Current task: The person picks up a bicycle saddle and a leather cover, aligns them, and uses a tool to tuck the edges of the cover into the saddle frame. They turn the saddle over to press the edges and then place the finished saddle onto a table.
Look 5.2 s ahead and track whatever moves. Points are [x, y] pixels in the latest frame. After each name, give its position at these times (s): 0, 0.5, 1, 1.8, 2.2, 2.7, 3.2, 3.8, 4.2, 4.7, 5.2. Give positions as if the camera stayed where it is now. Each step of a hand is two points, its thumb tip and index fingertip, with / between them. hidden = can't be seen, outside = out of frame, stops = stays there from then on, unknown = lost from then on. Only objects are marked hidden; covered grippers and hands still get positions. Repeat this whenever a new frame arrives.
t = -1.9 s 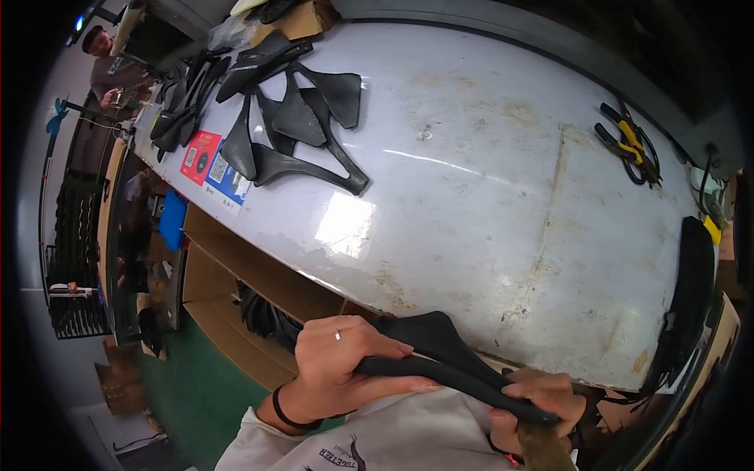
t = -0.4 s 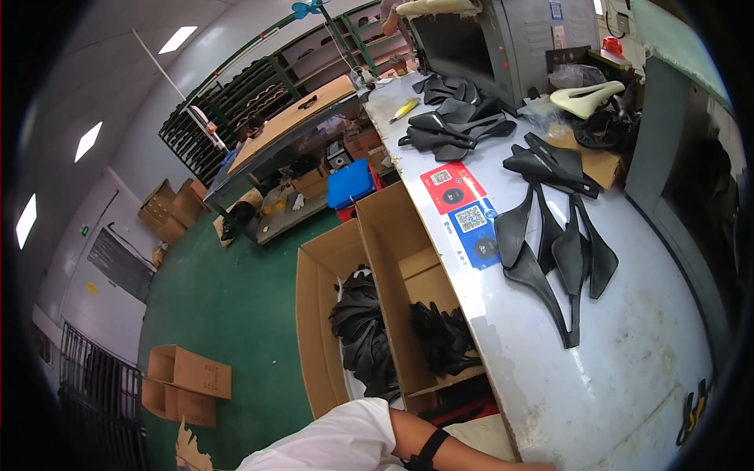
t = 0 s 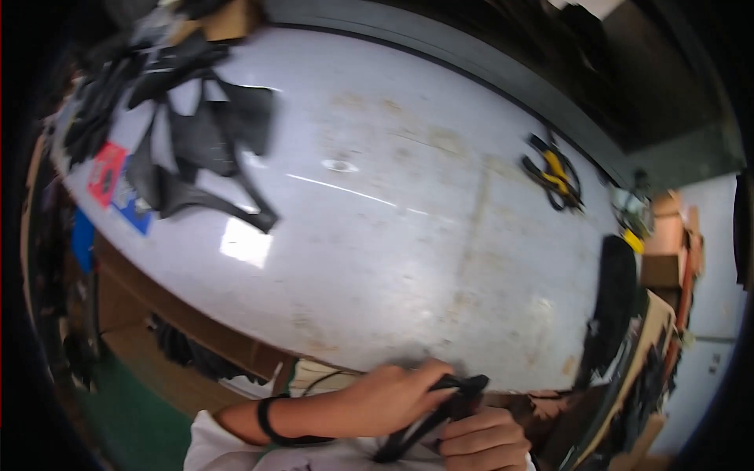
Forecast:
black leather-covered bicycle saddle: [438, 410] [443, 411] [441, 409] [439, 407] [436, 409] [452, 411] [462, 415] [463, 414] [459, 416] stops
tape-wrapped scraper tool: hidden [451, 440] [450, 411] hidden hidden [484, 429] [493, 418] [471, 426] [456, 430] hidden hidden
left hand: [446, 394]/[447, 370] [438, 410]/[450, 383] [421, 410]/[435, 386] [424, 404]/[434, 379] [426, 395]/[426, 388] [444, 426]/[421, 405] [446, 430]/[422, 418] [441, 438]/[407, 424] [438, 436]/[414, 423] [431, 435]/[417, 425] [429, 436]/[434, 415]
right hand: outside outside/[469, 468] outside/[429, 468] outside outside outside outside/[486, 469] outside outside outside outside

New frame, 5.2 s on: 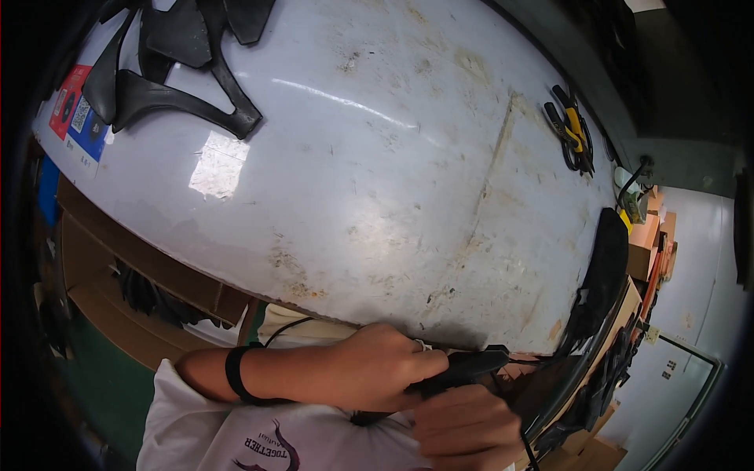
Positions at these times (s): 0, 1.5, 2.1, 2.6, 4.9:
black leather-covered bicycle saddle: [454, 371] [490, 347] [488, 370] [494, 367] [464, 370]
tape-wrapped scraper tool: hidden [554, 400] [495, 421] [519, 421] [457, 427]
left hand: [422, 393]/[429, 369] [481, 397]/[490, 354] [468, 400]/[471, 358] [479, 401]/[476, 356] [392, 441]/[424, 401]
right hand: [409, 466]/[424, 459] [490, 403]/[512, 367] outside outside/[560, 469] outside

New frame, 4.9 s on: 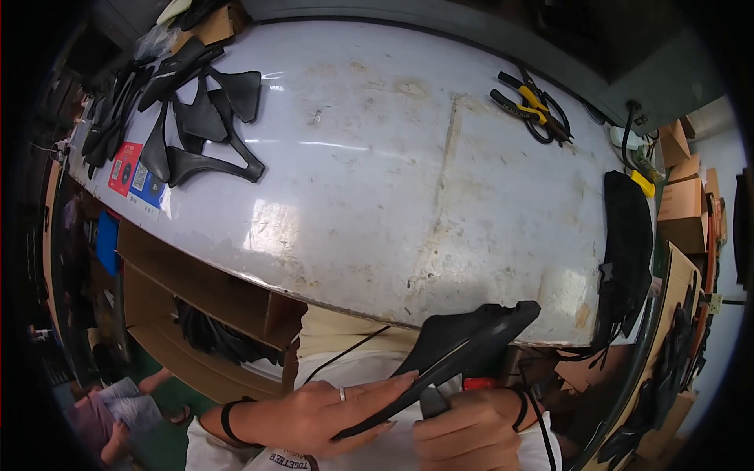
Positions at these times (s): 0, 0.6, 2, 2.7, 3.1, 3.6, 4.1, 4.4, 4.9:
black leather-covered bicycle saddle: [450, 351] [481, 323] [460, 339] [400, 333] [408, 336] [391, 341] [379, 340] [358, 337] [355, 333]
tape-wrapped scraper tool: [436, 406] [396, 411] [567, 379] [414, 341] [406, 307] [414, 304] [420, 307] [408, 320] [502, 340]
left hand: [381, 424]/[404, 377] [435, 388]/[454, 325] [390, 397]/[420, 350] [426, 330]/[426, 323] [433, 336]/[438, 323] [414, 342]/[426, 325] [406, 341]/[427, 317] [385, 339]/[408, 319] [371, 344]/[403, 315]
right hand: outside outside [544, 444]/[579, 404] [430, 464]/[446, 435] [453, 430]/[456, 406] [428, 433]/[435, 408] [439, 435]/[440, 412] [452, 456]/[438, 419] [457, 424]/[438, 391]

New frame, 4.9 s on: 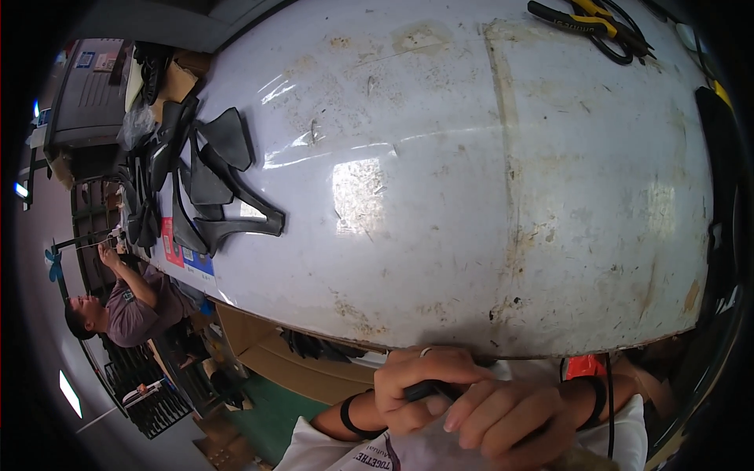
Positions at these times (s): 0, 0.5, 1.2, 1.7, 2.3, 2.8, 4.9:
black leather-covered bicycle saddle: [426, 390] [435, 375] [560, 332] [561, 330] [483, 359] [463, 362] hidden
tape-wrapped scraper tool: [565, 459] [517, 423] [528, 396] [552, 418] [604, 217] [608, 222] [608, 222]
black forked leather cover: [231, 225] [231, 225] [231, 225] [231, 225] [231, 225] [231, 225] [246, 189]
left hand: [445, 397]/[481, 360] [460, 393]/[497, 363] [553, 368]/[581, 328] [559, 368]/[578, 330] [422, 418]/[486, 343] [222, 470]/outside [244, 215]/[237, 179]
right hand: outside/[503, 466] outside outside outside [597, 328]/[632, 291] [511, 401]/[506, 379] unknown

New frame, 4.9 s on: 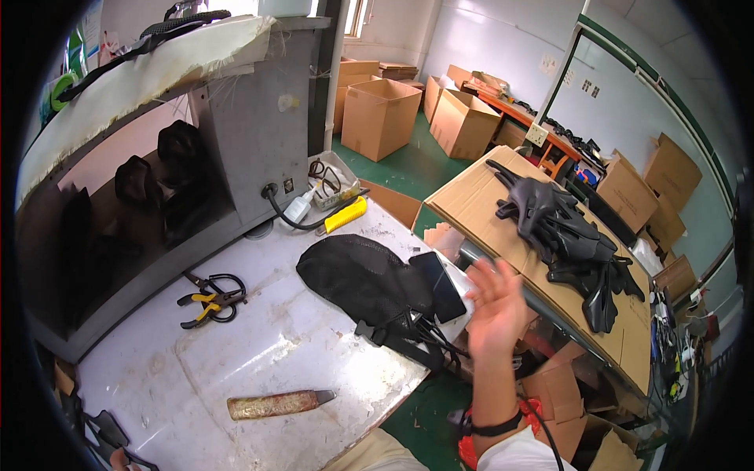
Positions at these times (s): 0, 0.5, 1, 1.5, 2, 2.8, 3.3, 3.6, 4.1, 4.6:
black forked leather cover: [132, 457] [126, 455] [176, 456] [256, 406] [253, 304] [171, 197] hidden hidden hidden hidden
black forked leather cover: hidden hidden [58, 278] [85, 262] [117, 339] outside outside hidden hidden hidden
glossy black saddle base: hidden hidden hidden hidden hidden [155, 164] [140, 168] [165, 428] [234, 468] [218, 470]
left hand: [138, 469]/[124, 449] outside/[140, 461] outside/[163, 469] [134, 282]/[115, 258] [188, 387]/[184, 376] outside/[214, 466] outside outside unknown
right hand: [512, 279]/[489, 261] [271, 452]/[259, 439] [220, 466]/[199, 433] [290, 354]/[287, 352] [338, 274]/[327, 271] [186, 194]/[183, 178] [157, 199]/[153, 191] [200, 446]/[185, 437] outside outside/[174, 445]

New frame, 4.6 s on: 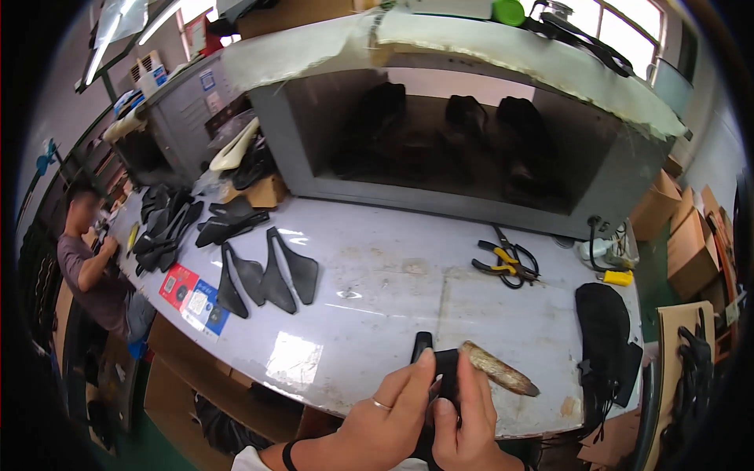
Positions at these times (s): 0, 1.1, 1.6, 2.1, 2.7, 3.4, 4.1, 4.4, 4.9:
black forked leather cover: [441, 394] [444, 388] [439, 380] [409, 342] [418, 334] [422, 338] [431, 373] [426, 378] [425, 380]
left hand: [433, 398]/[430, 354] [420, 421]/[423, 374] [424, 426]/[430, 382] [410, 383]/[416, 347] [407, 387]/[417, 352] [413, 389]/[420, 351] [422, 372]/[428, 334] stops
right hand: [442, 400]/[461, 354] [431, 403]/[444, 375] [440, 405]/[450, 391] [444, 390]/[441, 359] [442, 392]/[439, 364] [432, 405]/[438, 366] outside/[452, 465] [450, 468]/[443, 435] outside/[452, 418]

